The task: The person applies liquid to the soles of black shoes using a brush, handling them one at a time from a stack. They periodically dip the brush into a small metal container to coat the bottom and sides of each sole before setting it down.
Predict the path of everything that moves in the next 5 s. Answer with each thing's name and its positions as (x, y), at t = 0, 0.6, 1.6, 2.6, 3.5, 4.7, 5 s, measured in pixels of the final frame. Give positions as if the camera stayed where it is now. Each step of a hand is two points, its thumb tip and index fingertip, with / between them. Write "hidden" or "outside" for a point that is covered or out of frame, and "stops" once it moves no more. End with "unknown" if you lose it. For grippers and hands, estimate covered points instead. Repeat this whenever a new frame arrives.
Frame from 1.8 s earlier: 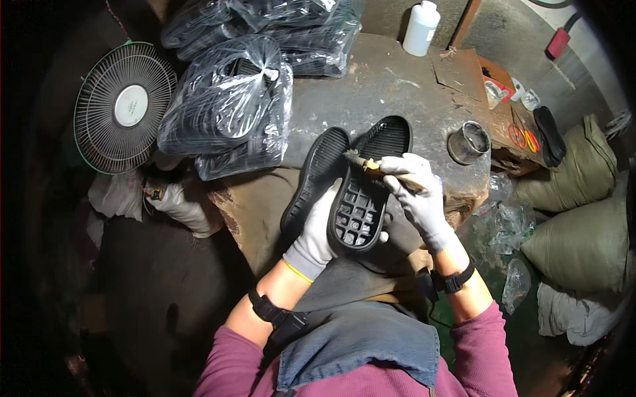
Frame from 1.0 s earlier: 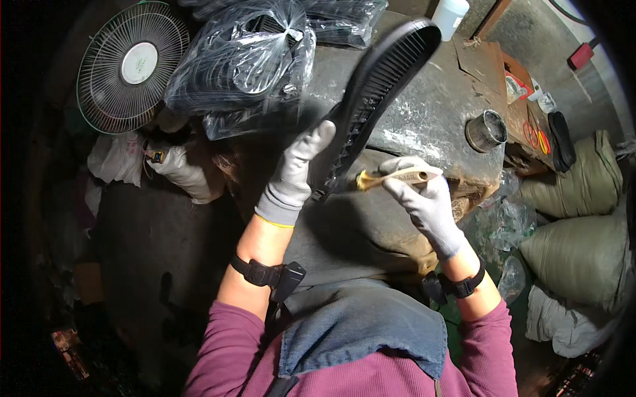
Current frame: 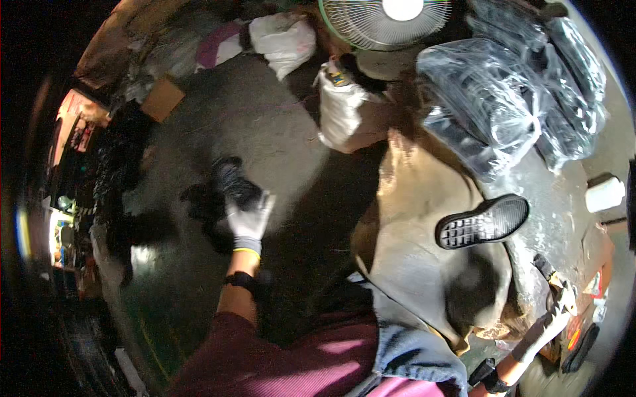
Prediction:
wooden-handled brush: (552, 277) (574, 300) (566, 270) (529, 290) (560, 261) (492, 274) (507, 284)
black shoe sole: (483, 223) (476, 217) (529, 275) (546, 262) (511, 272) (528, 232) (545, 203)
left hand: (231, 200)/(259, 194) (451, 205)/(457, 191) (509, 244)/(517, 273) (529, 247)/(528, 255) (494, 242)/(503, 270) (508, 230)/(516, 239) (504, 182)/(518, 206)
right hand: (555, 304)/(563, 290) (576, 304)/(577, 303) (571, 282)/(572, 276) (526, 297)/(534, 293) (556, 267)/(562, 264) (487, 291)/(495, 283) (501, 300)/(507, 293)

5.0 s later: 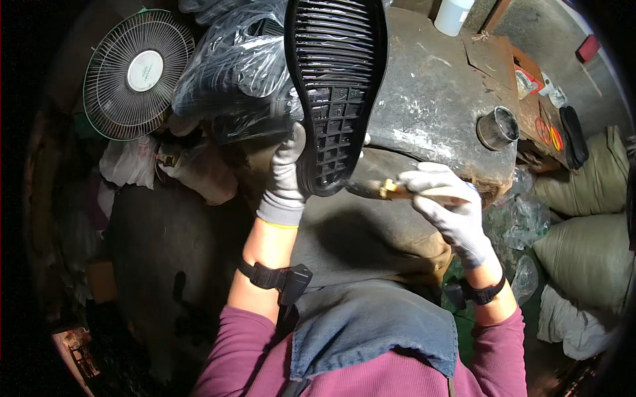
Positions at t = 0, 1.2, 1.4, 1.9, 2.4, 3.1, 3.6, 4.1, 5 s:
wooden-handled brush: (397, 192) (526, 116) (526, 117) (514, 127) hidden hidden hidden (515, 131) (515, 131)
black shoe sole: (334, 89) (197, 286) hidden hidden hidden hidden hidden hidden hidden
clear plastic bag for soles: (237, 67) (237, 67) (237, 67) (237, 67) (252, 55) (306, 57) (321, 137) (371, 177) (384, 164)
left hand: (286, 119)/(345, 110) (184, 284)/(192, 264) (192, 295)/(201, 283) (162, 92)/(178, 85) (198, 59)/(214, 53) (255, 120)/(256, 117) (276, 204)/(264, 204) (234, 253)/(215, 246) (394, 178)/(389, 154)
right hand: (408, 211)/(405, 200) (536, 131)/(534, 123) (528, 135)/(528, 118) (527, 140)/(530, 118) (356, 42)/(357, 28) (267, 111)/(260, 89) (239, 206)/(224, 191) (194, 264)/(190, 251) (411, 132)/(410, 144)

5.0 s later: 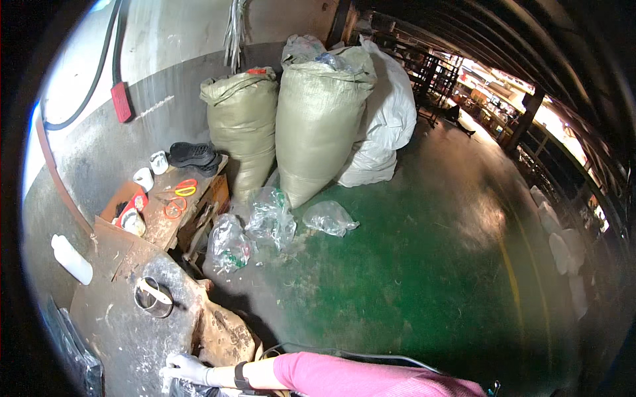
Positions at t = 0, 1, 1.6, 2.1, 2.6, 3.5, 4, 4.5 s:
clear plastic bag for soles: (194, 389) outside outside outside outside outside outside (113, 233)
left hand: outside outside outside outside outside outside/(161, 383) unknown
right hand: (163, 369)/(174, 369) (171, 386)/(176, 384) outside (169, 388)/(166, 383) (178, 360)/(179, 358) (169, 363)/(169, 367) (121, 347)/(124, 351) (211, 219)/(197, 219)

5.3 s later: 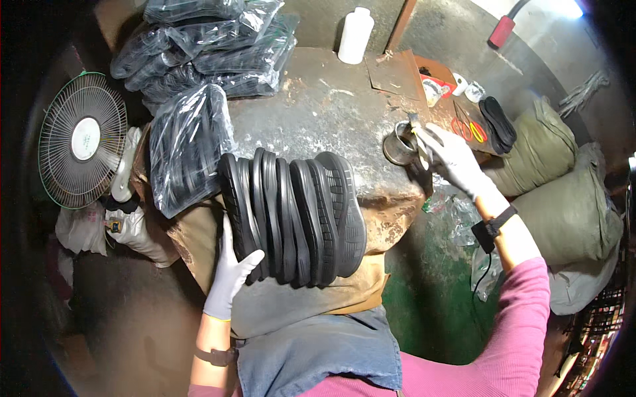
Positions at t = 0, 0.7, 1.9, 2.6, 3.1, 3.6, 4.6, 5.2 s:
wooden-handled brush: (420, 141) (423, 136) (392, 112) (309, 224) (357, 184) (367, 159) (343, 145) (268, 245)
black shoe sole: (237, 213) (218, 184) (324, 183) (303, 166) (310, 180) (310, 201) (298, 201) (281, 172)
left hand: (263, 254)/(228, 214) (223, 242)/(200, 207) (282, 182)/(326, 180) (267, 164)/(307, 164) (274, 181)/(304, 187) (272, 201)/(309, 210) (267, 197)/(306, 196) (247, 190)/(282, 182)
right hand: (439, 158)/(425, 134) (432, 130)/(431, 131) (405, 118)/(401, 110) (321, 223)/(321, 212) (367, 184)/(372, 176) (372, 163)/(371, 154) (348, 162)/(352, 157) (290, 254)/(279, 243)

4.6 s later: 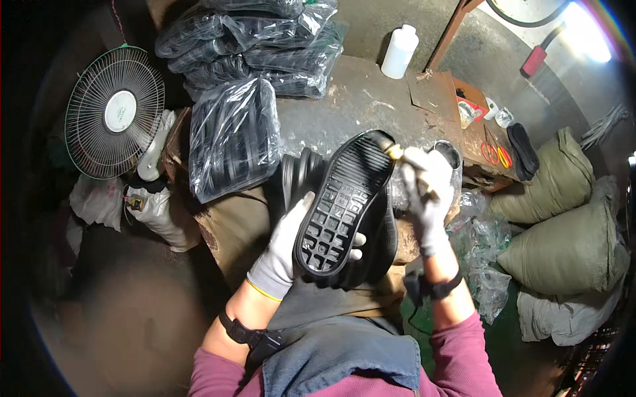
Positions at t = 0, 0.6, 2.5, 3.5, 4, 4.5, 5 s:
wooden-handled brush: (399, 155) (325, 236) (350, 149) (321, 221) (364, 171) (386, 162) (482, 166)
black shoe sole: (343, 202) (331, 173) (320, 202) (301, 168) (234, 281) hidden hidden
black shoe sole: (288, 182) (288, 182) (288, 182) (288, 182) (288, 182) (288, 182) (299, 220)
left hand: (314, 194)/(353, 198) (295, 185)/(332, 182) (291, 193)/(333, 194) (277, 190)/(290, 180) (217, 296)/(233, 284) (221, 238)/(218, 222) (302, 218)/(288, 192)
right hand: (396, 171)/(401, 167) (334, 250)/(328, 238) (351, 154)/(351, 148) (328, 223)/(326, 211) (373, 175)/(366, 163) (405, 168)/(405, 156) (491, 172)/(489, 164)

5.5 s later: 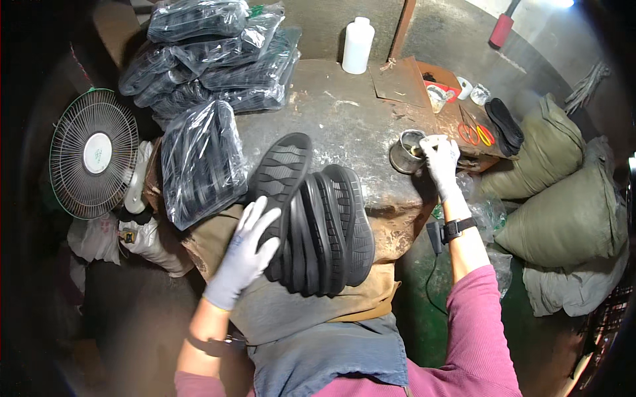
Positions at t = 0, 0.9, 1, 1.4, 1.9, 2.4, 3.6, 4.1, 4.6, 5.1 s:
wooden-handled brush: (423, 149) (378, 130) (377, 130) (335, 189) (341, 236) (377, 155) (349, 146) (293, 244) (302, 233) (336, 165)
black shoe sole: (276, 191) (321, 205) (321, 209) (317, 203) (318, 180) (321, 204) (313, 206) (285, 181) (284, 150) (293, 210)
left hand: (274, 241)/(276, 212) (286, 210)/(326, 209) (288, 212)/(328, 213) (284, 207)/(323, 208) (282, 190)/(305, 180) (296, 208)/(319, 196) (283, 207)/(322, 206) (264, 196)/(293, 187) (235, 200)/(253, 186) (269, 228)/(277, 213)
right hand: (424, 145)/(426, 145) (395, 129)/(389, 125) (392, 131)/(388, 128) (346, 189)/(343, 185) (346, 245)/(345, 240) (382, 165)/(380, 157) (355, 156)/(353, 147) (307, 261)/(298, 252) (308, 239)/(306, 227) (333, 166)/(336, 156)

